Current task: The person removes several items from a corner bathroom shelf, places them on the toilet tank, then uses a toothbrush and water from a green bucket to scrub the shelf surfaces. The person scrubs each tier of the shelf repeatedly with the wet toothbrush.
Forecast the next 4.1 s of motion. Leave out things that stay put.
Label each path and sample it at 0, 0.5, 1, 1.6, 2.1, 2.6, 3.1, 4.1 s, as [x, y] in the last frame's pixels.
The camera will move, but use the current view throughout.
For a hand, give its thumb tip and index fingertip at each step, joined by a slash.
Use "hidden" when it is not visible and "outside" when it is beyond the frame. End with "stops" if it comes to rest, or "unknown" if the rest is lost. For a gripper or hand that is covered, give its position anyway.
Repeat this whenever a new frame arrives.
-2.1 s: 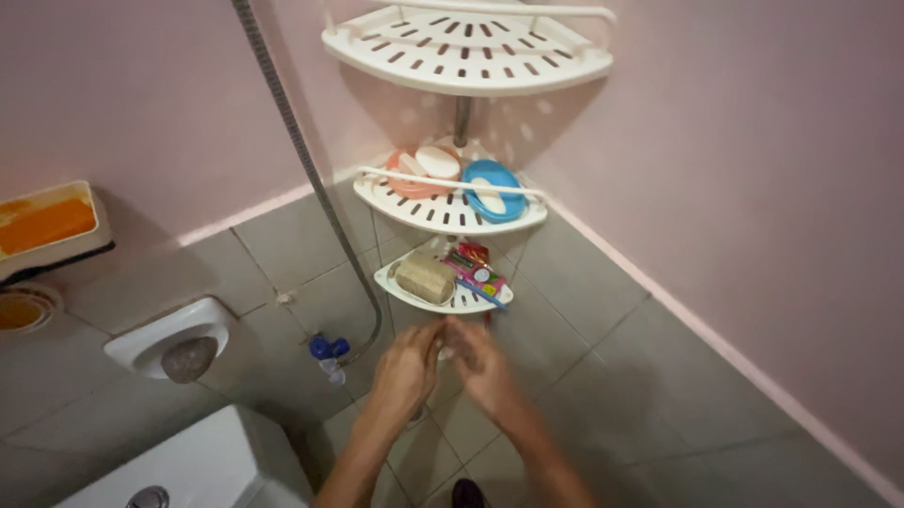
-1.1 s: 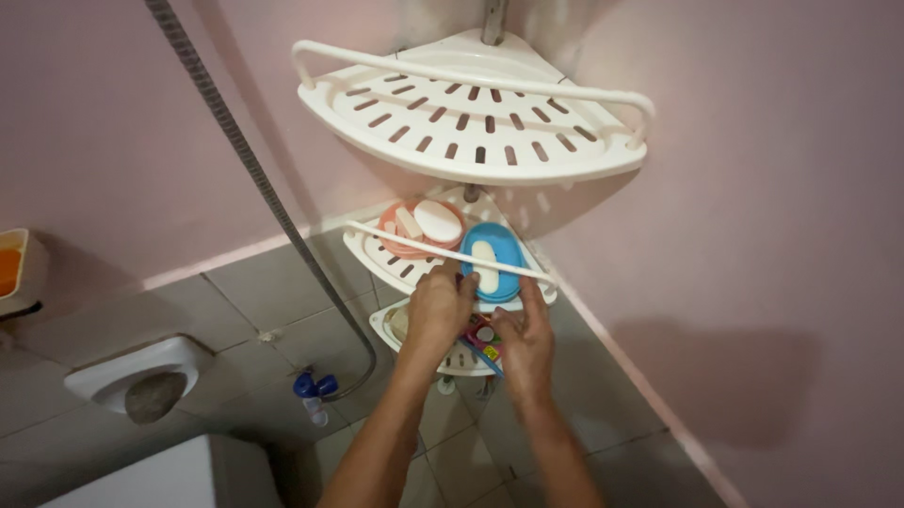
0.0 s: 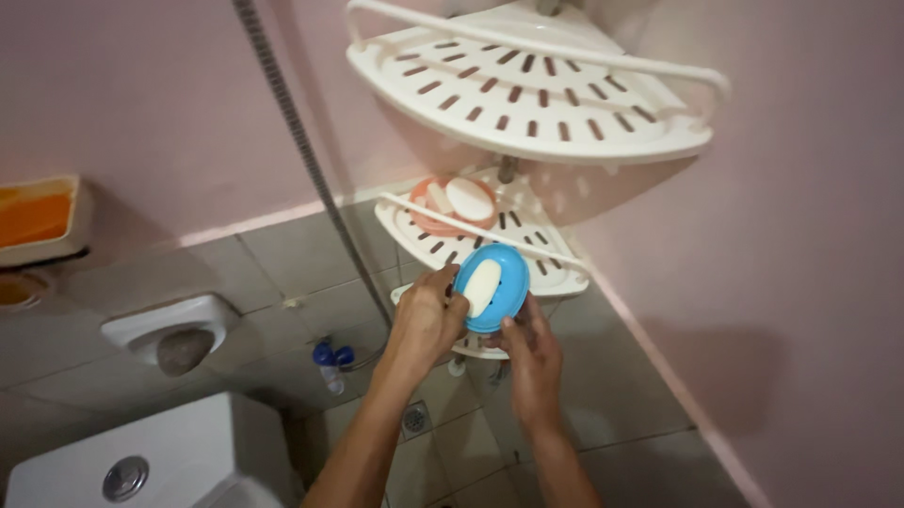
blue soap dish with white soap: [490, 286] [376, 327] [205, 394] [137, 455] [173, 447] [177, 446] [186, 425] [186, 425]
left hand: [460, 296]/[454, 264] [339, 347]/[331, 310] [161, 426]/[146, 396] [108, 483]/[90, 467] [153, 472]/[132, 460] [149, 475]/[127, 460] [163, 430]/[155, 405] [395, 316]/[400, 285]
right hand: [507, 319]/[519, 287] [389, 364]/[410, 321] [230, 419]/[248, 377] [199, 473]/[213, 438] [198, 479]/[198, 454] [196, 494]/[197, 454] [249, 424]/[247, 384] [445, 310]/[459, 263]

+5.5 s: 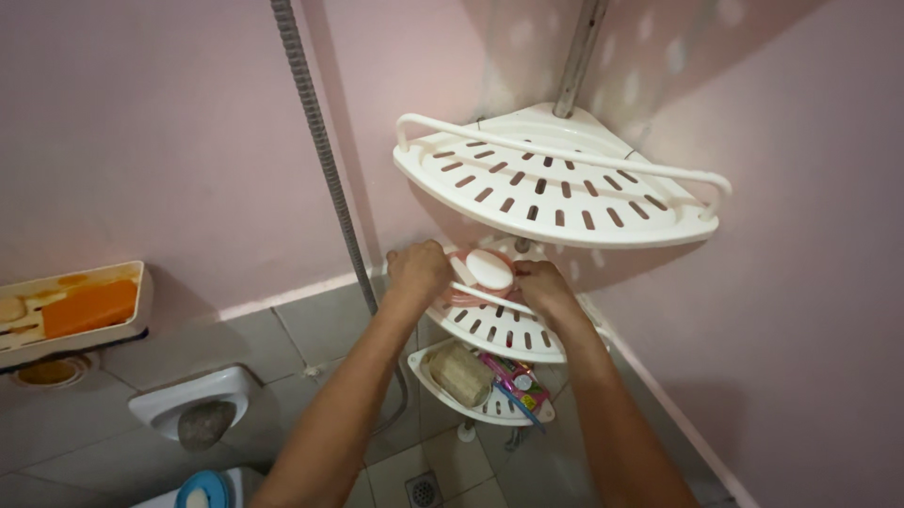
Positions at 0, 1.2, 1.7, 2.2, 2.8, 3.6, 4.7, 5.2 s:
blue soap dish with white soap: [203, 494] [203, 494] [203, 494] [203, 494] [203, 494] outside stops
pink soap dish with white soaps: [480, 275] [489, 259] [436, 329] [354, 408] [260, 492] outside outside outside
left hand: [441, 262]/[436, 260] [445, 247]/[442, 249] [387, 323]/[388, 314] [303, 427]/[300, 417] outside outside outside outside
right hand: [512, 282]/[507, 268] [524, 264]/[524, 246] [473, 341]/[476, 312] [389, 411]/[392, 378] [288, 479]/[287, 445] outside/[229, 505] outside outside/[233, 503]

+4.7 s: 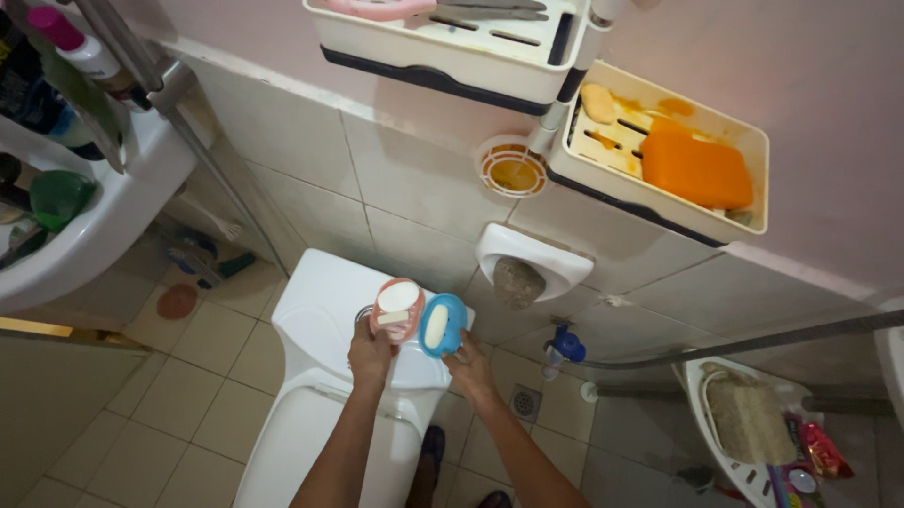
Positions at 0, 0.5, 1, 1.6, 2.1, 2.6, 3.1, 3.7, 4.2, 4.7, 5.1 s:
beige loofah on a small tray: [749, 419] [749, 419] [749, 419] [749, 419] [749, 419] [749, 419] [751, 435] [749, 434] [745, 432] [730, 441] [708, 446]
left hand: [380, 331]/[377, 317] [385, 330]/[376, 317] [375, 342]/[361, 331] [496, 413]/[497, 390] [617, 473]/[627, 456] [710, 496]/[710, 475] [737, 419]/[721, 397] [768, 402]/[725, 383] [731, 390]/[714, 401] [693, 403]/[689, 402] [664, 409]/[664, 408]
right hand: [444, 354]/[462, 329] [445, 353]/[466, 328] [456, 361]/[473, 331] [524, 421]/[531, 397] [647, 491]/[658, 456] [714, 507]/[736, 485] [764, 481]/[753, 461] [774, 465]/[760, 457] [770, 471]/[765, 460] [777, 489]/[772, 472] [757, 497]/[751, 473]

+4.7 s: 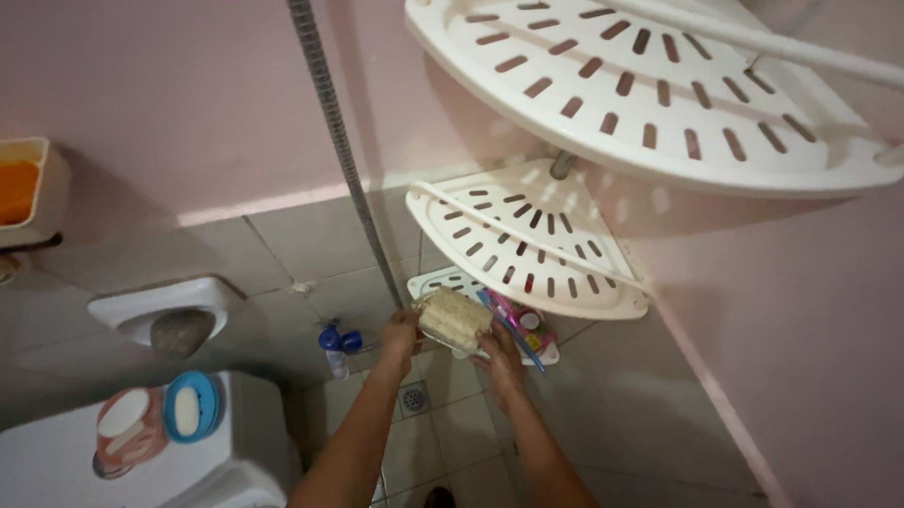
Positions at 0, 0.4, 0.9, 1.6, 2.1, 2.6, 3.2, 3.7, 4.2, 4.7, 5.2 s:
beige loofah on a small tray: [455, 320] [438, 337] [374, 361] [173, 455] [59, 503] [21, 485] [68, 460] [64, 456] [51, 451] stops
left hand: [417, 313]/[422, 313] [399, 334]/[405, 332] [336, 370]/[347, 365] [140, 501]/[156, 486] outside outside/[71, 505] [79, 496]/[87, 488] [79, 490]/[88, 482] [85, 500]/[91, 496] [166, 502]/[174, 490] [333, 401]/[342, 391]
right hand: [481, 333]/[492, 320] [463, 351]/[471, 333] [398, 369]/[405, 344] [197, 446]/[211, 405] [80, 507]/[95, 449] outside/[21, 463] outside/[59, 459] [79, 507]/[101, 452] [116, 501]/[136, 444] [206, 470]/[224, 424] [361, 402]/[375, 374]

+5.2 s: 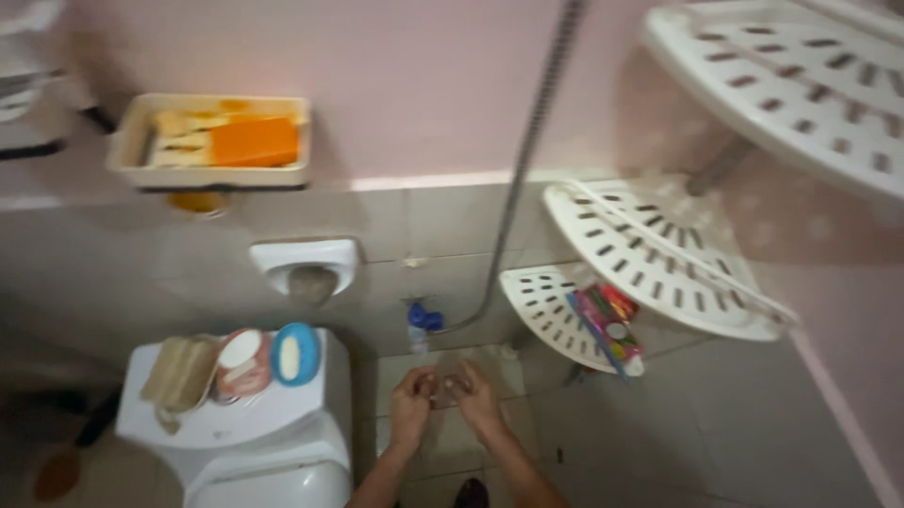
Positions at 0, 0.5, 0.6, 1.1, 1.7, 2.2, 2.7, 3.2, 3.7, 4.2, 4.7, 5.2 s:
bunch of pink and red sachets: [612, 320] [612, 320] [612, 320] [612, 320] [612, 320] [621, 348] [608, 347] [615, 350] [618, 353] [610, 358] [620, 349] [623, 358]
blue toothbrush: [596, 334] [596, 334] [596, 334] [587, 346] [576, 343] [562, 327] [556, 317] [551, 308] stops
left hand: [429, 376]/[436, 369] [556, 395]/[564, 383] [568, 397]/[573, 383] [590, 388]/[590, 369] [588, 377]/[582, 371] [572, 350]/[561, 343] [575, 333]/[582, 327] [606, 325]/[615, 308] [629, 314]/[642, 299] [625, 311]/[637, 296] [612, 316]/[630, 302] [625, 342]/[631, 332]
right hand: [450, 383]/[461, 360] [601, 381]/[617, 359] [617, 387]/[637, 363] [616, 386]/[619, 364] [586, 389]/[586, 377] [620, 379]/[628, 353] [618, 373]/[627, 348] [624, 376]/[636, 343] [636, 361]/[639, 345] [642, 365]/[640, 349] [655, 358]/[652, 334] [656, 371]/[649, 353]

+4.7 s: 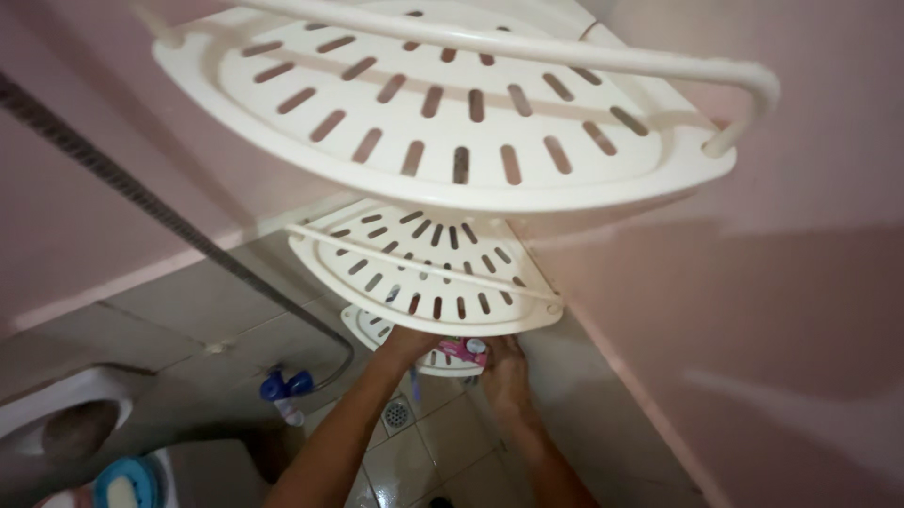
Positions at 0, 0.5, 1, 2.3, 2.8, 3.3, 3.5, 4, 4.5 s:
bunch of pink and red sachets: [463, 349] [447, 371] [388, 410] outside outside outside outside outside outside
left hand: [443, 318]/[454, 299] [428, 365]/[431, 351] [361, 436]/[363, 402] outside outside outside outside outside outside
right hand: [492, 348]/[480, 326] [482, 371]/[468, 357] [415, 411]/[398, 399] outside outside outside outside outside outside

